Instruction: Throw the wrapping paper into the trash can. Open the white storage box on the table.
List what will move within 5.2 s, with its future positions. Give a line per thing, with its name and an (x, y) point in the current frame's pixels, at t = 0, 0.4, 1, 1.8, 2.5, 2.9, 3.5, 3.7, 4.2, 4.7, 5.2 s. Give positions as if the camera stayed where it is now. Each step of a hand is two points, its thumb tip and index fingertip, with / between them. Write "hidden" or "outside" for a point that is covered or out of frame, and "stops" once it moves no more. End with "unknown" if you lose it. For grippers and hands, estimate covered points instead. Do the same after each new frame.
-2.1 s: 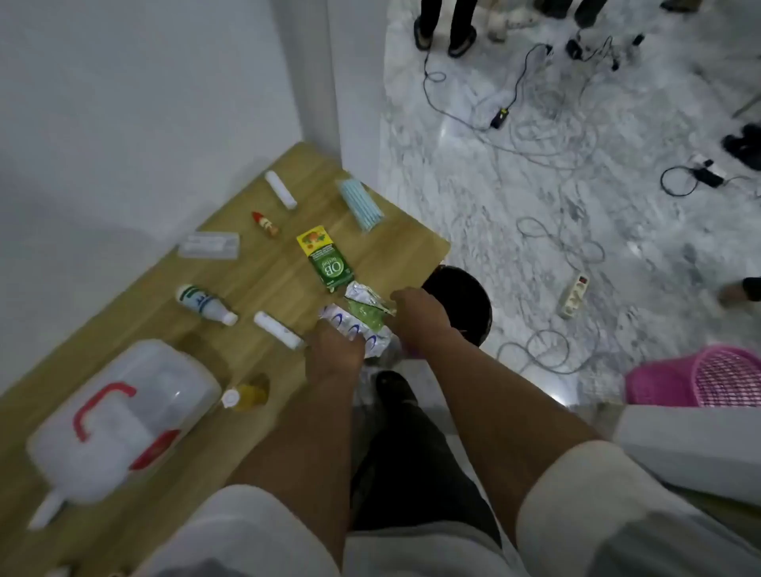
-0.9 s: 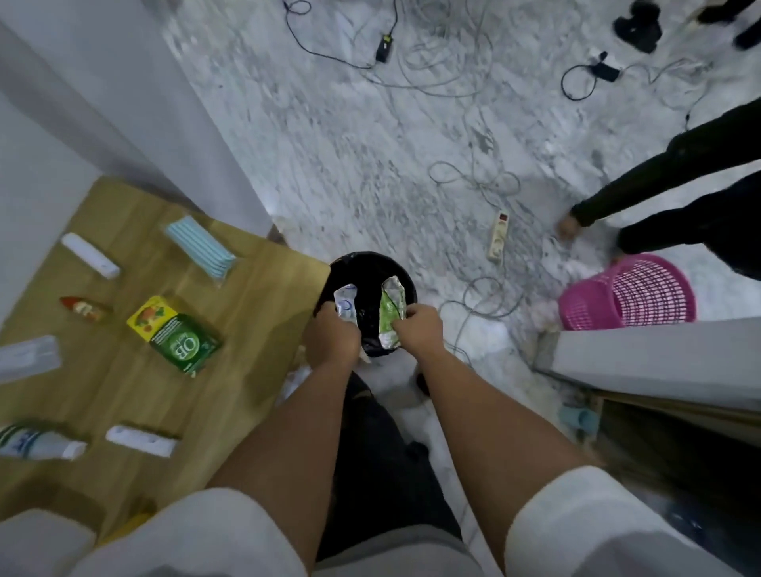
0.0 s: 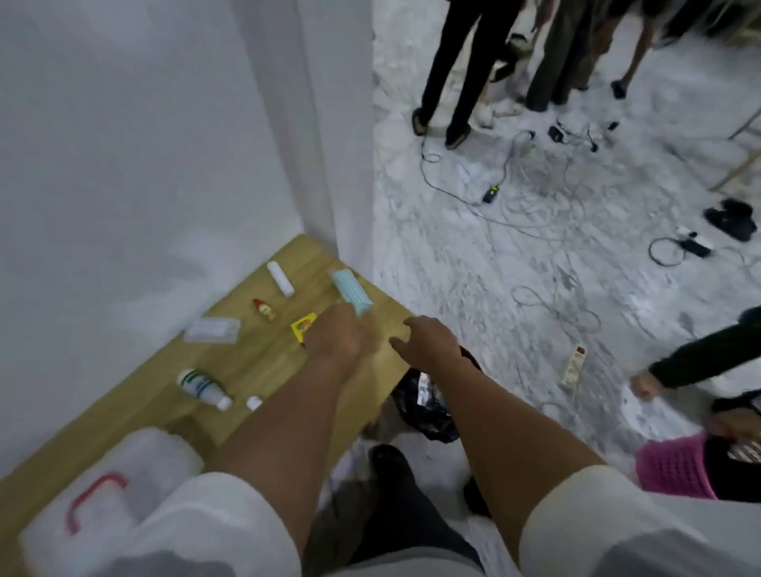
white storage box with red latch: (109, 500) (109, 500) (109, 500) (131, 494) (130, 492) (136, 492) (137, 493) (138, 486) stops
left hand: (363, 324)/(355, 318) (87, 451)/(76, 439) (25, 551)/outside (129, 575)/(29, 574) (130, 562)/(32, 570) (129, 564)/(31, 570) (129, 574)/outside (120, 571)/(50, 567) (122, 568)/(44, 569) stops
right hand: (390, 338)/(407, 321) (166, 398)/(183, 362) (79, 512)/(88, 451) (163, 549)/(100, 519) (162, 547)/(99, 522) (147, 543)/(132, 529) (95, 523)/(91, 513) (50, 501)/(65, 484) (36, 411)/(99, 399) (85, 424)/(140, 393) (197, 381)/(236, 377)

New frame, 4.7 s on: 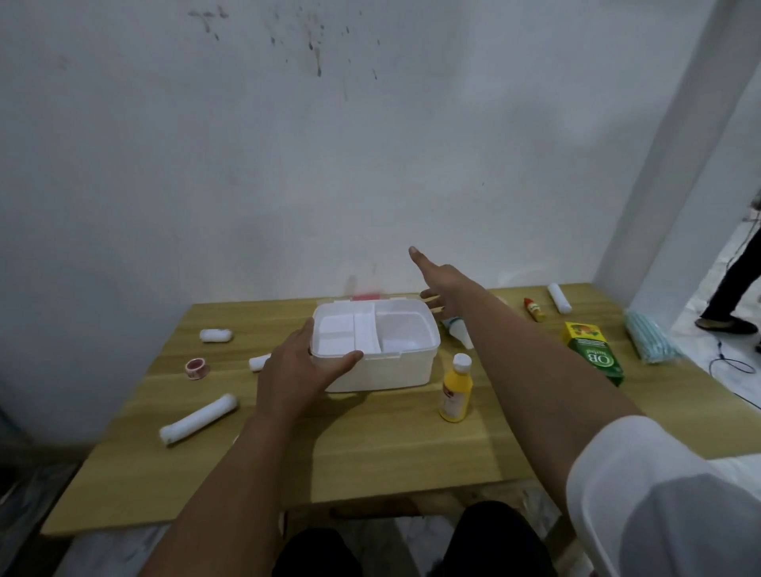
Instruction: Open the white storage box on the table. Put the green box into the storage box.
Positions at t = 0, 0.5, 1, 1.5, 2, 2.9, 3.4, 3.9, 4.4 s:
green and yellow box: (592, 352) (592, 352) (600, 363) (533, 314) (417, 306) (400, 334) (382, 334) (391, 339) (391, 339)
left hand: (361, 352)/(324, 315) (361, 354)/(321, 315) (360, 355)/(323, 322) (363, 354)/(331, 323) (362, 354)/(329, 320) (361, 352)/(317, 317) (362, 352)/(327, 317) (362, 353)/(325, 313) (360, 350)/(341, 314)
right hand: (410, 246)/(424, 279) (485, 279)/(509, 305) (579, 357)/(604, 349) (532, 321)/(556, 314) (433, 317)/(435, 291) (400, 341)/(399, 315) (386, 348)/(387, 340) (405, 315)/(408, 295) (482, 304)/(493, 290)

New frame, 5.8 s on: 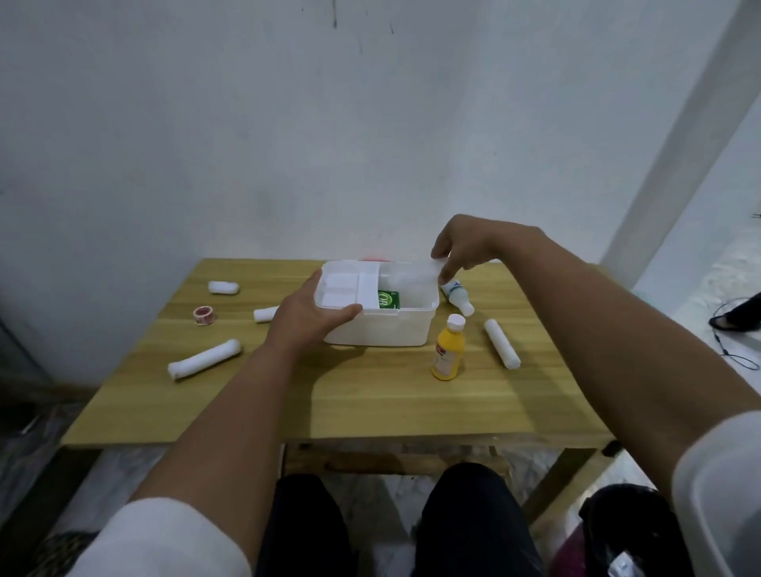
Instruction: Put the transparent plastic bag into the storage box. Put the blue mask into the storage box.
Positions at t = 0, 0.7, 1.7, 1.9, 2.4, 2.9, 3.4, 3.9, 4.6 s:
transparent plastic bag: (419, 269) (387, 294) stops
blue mask pack: (648, 315) (648, 315) (648, 315) (648, 315) (648, 315) (648, 315) (639, 301) (623, 291) (446, 256)
right hand: (442, 282)/(437, 257) (380, 307)/(380, 284) (379, 306)/(386, 283) (381, 304)/(398, 282) (400, 275)/(410, 263) (532, 270)/(544, 267) (638, 318)/(654, 312) (621, 311)/(635, 309) (470, 267)/(462, 252)

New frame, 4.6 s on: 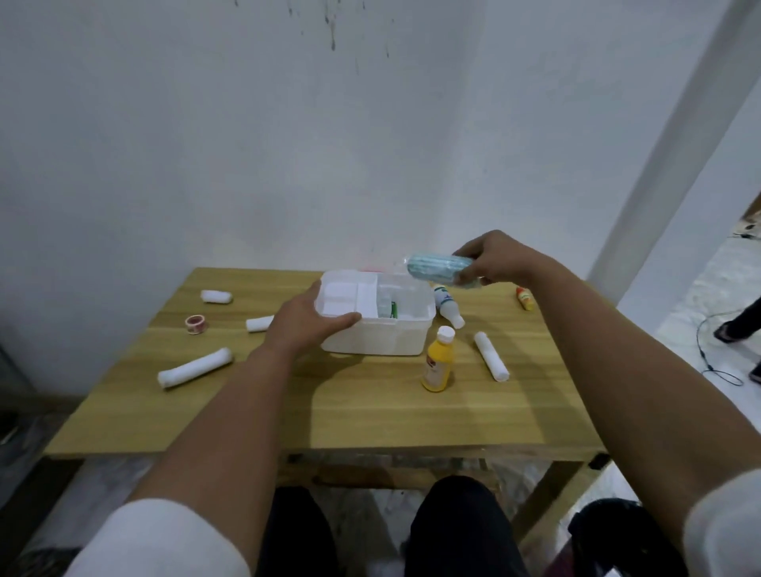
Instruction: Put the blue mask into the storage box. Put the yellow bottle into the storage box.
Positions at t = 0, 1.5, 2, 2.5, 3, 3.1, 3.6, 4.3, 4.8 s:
yellow bottle: (439, 362) (439, 362) (439, 362) (441, 363) (432, 363) (431, 360) (426, 265) (408, 293) (409, 292)
right hand: (461, 280)/(453, 266) (383, 321)/(379, 319) (423, 284)/(427, 284) (449, 353)/(448, 342) (428, 353)/(426, 334) (427, 348)/(427, 336) (416, 246)/(431, 248) (400, 273)/(413, 272) (445, 310)/(460, 309)

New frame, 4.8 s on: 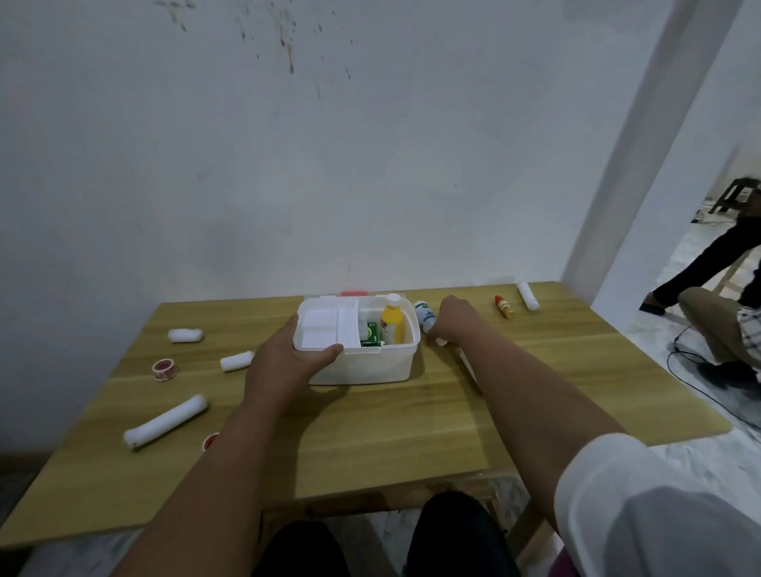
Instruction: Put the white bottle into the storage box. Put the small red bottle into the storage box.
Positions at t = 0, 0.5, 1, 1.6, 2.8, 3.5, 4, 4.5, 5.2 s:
white bottle with blue-green label: (428, 320) (432, 292) (412, 286) (400, 326) stops
small red-capped bottle: (503, 307) hidden hidden hidden hidden (450, 283) (379, 313) hidden hidden
left hand: (340, 347)/(303, 312) (341, 346)/(295, 311) (340, 345)/(300, 316) (339, 346)/(295, 314) (340, 347)/(298, 312) (343, 346)/(297, 314) (342, 345)/(295, 313) (339, 346)/(299, 315) (345, 345)/(322, 304)
right hand: (428, 328)/(443, 325) (441, 292)/(449, 287) (407, 267)/(413, 253) (397, 326)/(396, 309) (493, 323)/(497, 315) (454, 294)/(450, 276) (377, 314)/(376, 305) (388, 335)/(381, 336) (387, 330)/(385, 340)

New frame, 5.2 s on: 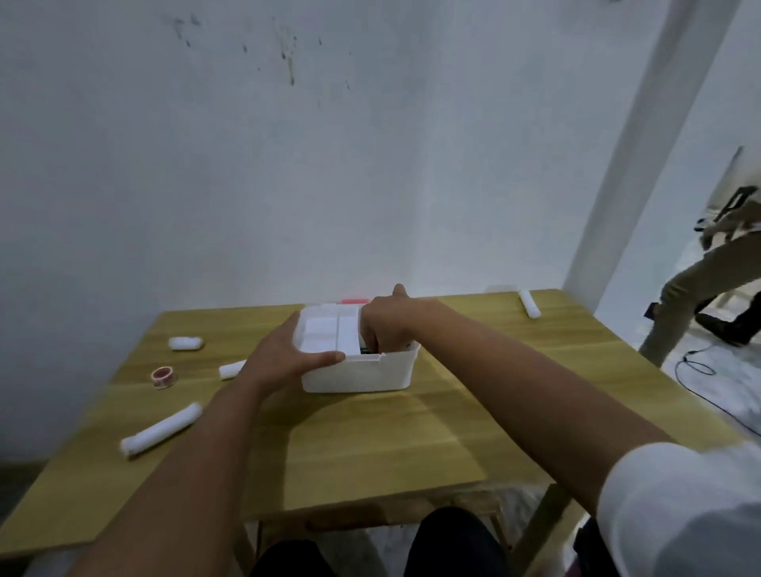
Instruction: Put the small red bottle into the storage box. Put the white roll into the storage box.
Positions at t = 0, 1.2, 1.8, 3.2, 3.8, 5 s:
white roll: hidden (481, 380) (534, 316) (485, 286) (392, 280) (394, 323)
white roll: (529, 303) (529, 303) (527, 298) (487, 284) (394, 278) (393, 322)
right hand: (386, 337)/(383, 347) (468, 387)/(485, 379) (527, 311)/(538, 306) (485, 293)/(503, 292) (390, 295)/(389, 261) (386, 340)/(391, 314)

